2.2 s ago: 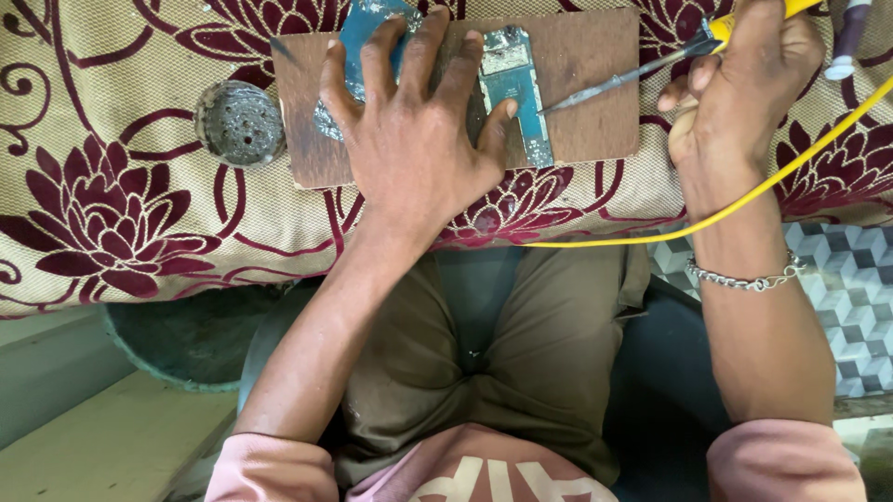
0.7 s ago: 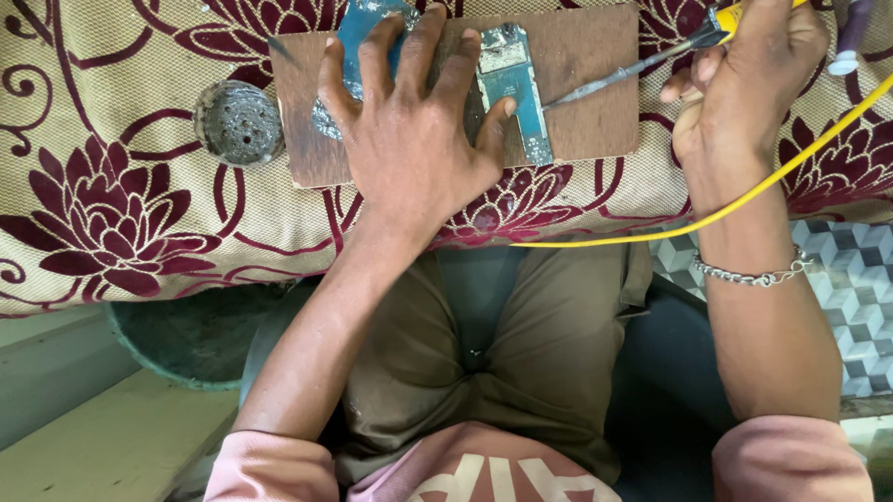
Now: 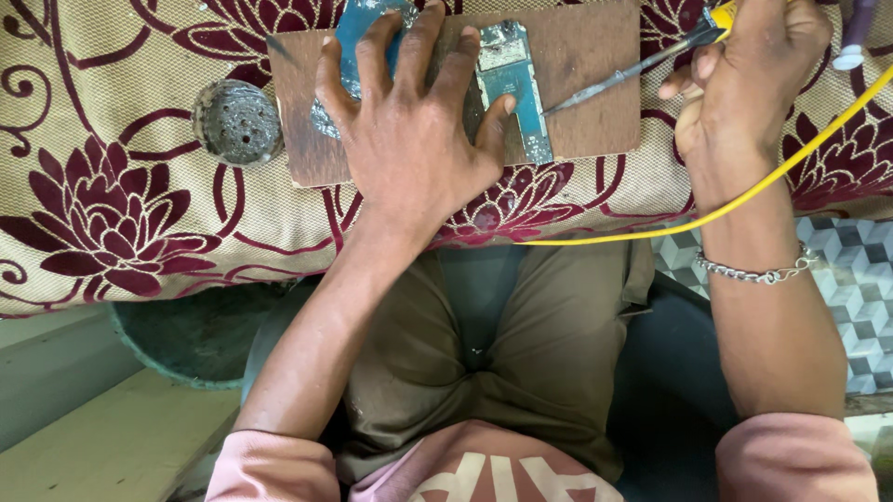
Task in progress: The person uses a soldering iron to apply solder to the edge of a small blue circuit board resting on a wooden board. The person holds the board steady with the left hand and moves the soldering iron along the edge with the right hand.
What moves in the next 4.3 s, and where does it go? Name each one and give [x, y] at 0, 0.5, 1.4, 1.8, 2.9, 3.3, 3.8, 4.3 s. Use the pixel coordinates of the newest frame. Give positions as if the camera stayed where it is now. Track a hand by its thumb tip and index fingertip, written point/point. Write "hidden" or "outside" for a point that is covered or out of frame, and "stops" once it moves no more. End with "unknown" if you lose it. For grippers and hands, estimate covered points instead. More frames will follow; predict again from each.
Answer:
yellow soldering iron: [705, 32] [704, 34] [712, 43] [709, 46] stops
right hand: outside/[733, 45] outside/[733, 36] [789, 13]/[757, 38] [786, 23]/[756, 40] [791, 25]/[765, 39] stops

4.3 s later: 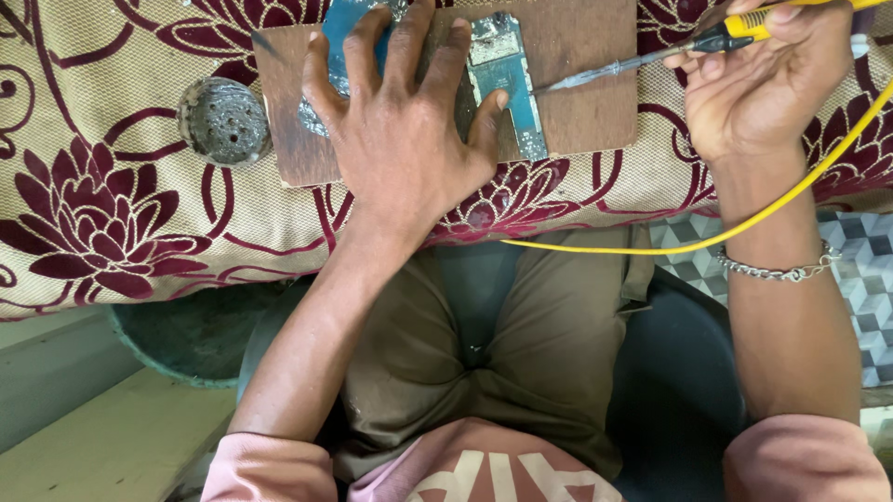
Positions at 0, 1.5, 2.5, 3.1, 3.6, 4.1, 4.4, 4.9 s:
yellow soldering iron: [713, 40] [708, 47] [720, 36] [708, 44] [757, 33] [725, 50] [717, 56] [729, 61]
left hand: [485, 100]/[455, 28] [483, 101]/[453, 29] [484, 101]/[453, 27] [484, 99]/[453, 28] [484, 97]/[453, 25] [468, 107]/[472, 41] [470, 115]/[469, 49] [470, 115]/[468, 64]
right hand: [787, 13]/[769, 31] [783, 21]/[758, 33] [797, 11]/[771, 32] [787, 2]/[767, 24] outside/[769, 29] outside/[751, 54] outside/[752, 42] [817, 2]/[769, 35]

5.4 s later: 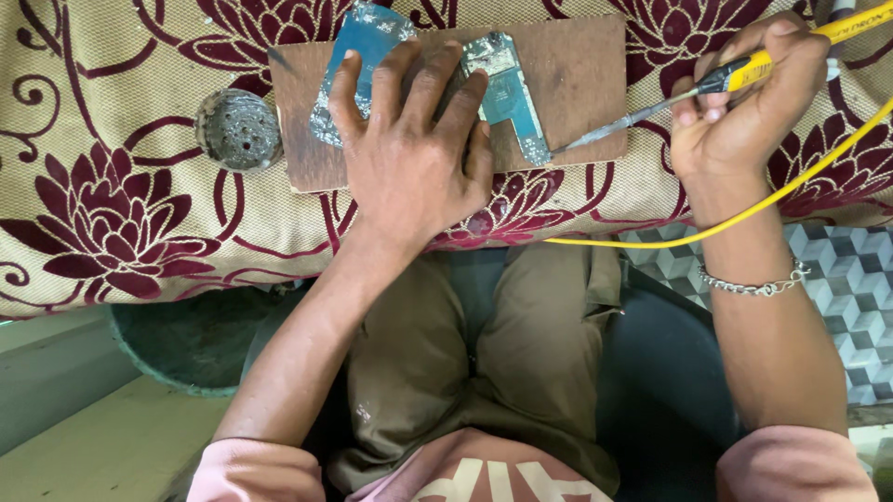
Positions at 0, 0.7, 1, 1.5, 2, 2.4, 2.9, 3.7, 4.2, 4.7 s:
right hand: [796, 30]/[763, 45] [790, 30]/[756, 57] [790, 30]/[755, 54] [798, 27]/[754, 58] [793, 31]/[753, 66] [797, 31]/[755, 62] [797, 33]/[757, 60] [795, 37]/[754, 64] [811, 29]/[755, 65] [815, 26]/[756, 64]

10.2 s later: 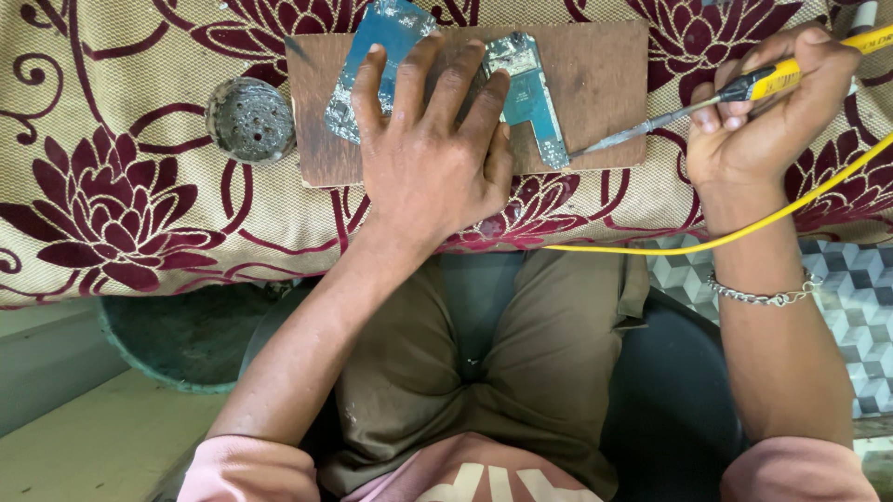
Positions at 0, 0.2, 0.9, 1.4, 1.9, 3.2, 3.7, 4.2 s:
yellow soldering iron: [735, 91] [735, 90] [733, 88] [734, 89] [732, 88] [722, 77] [723, 70] [720, 64]
right hand: [831, 39]/[774, 71] [833, 38]/[774, 73] [833, 36]/[770, 76] [831, 36]/[773, 74] [824, 38]/[783, 58] [803, 26]/[759, 68] [802, 21]/[759, 67] [810, 15]/[756, 62]

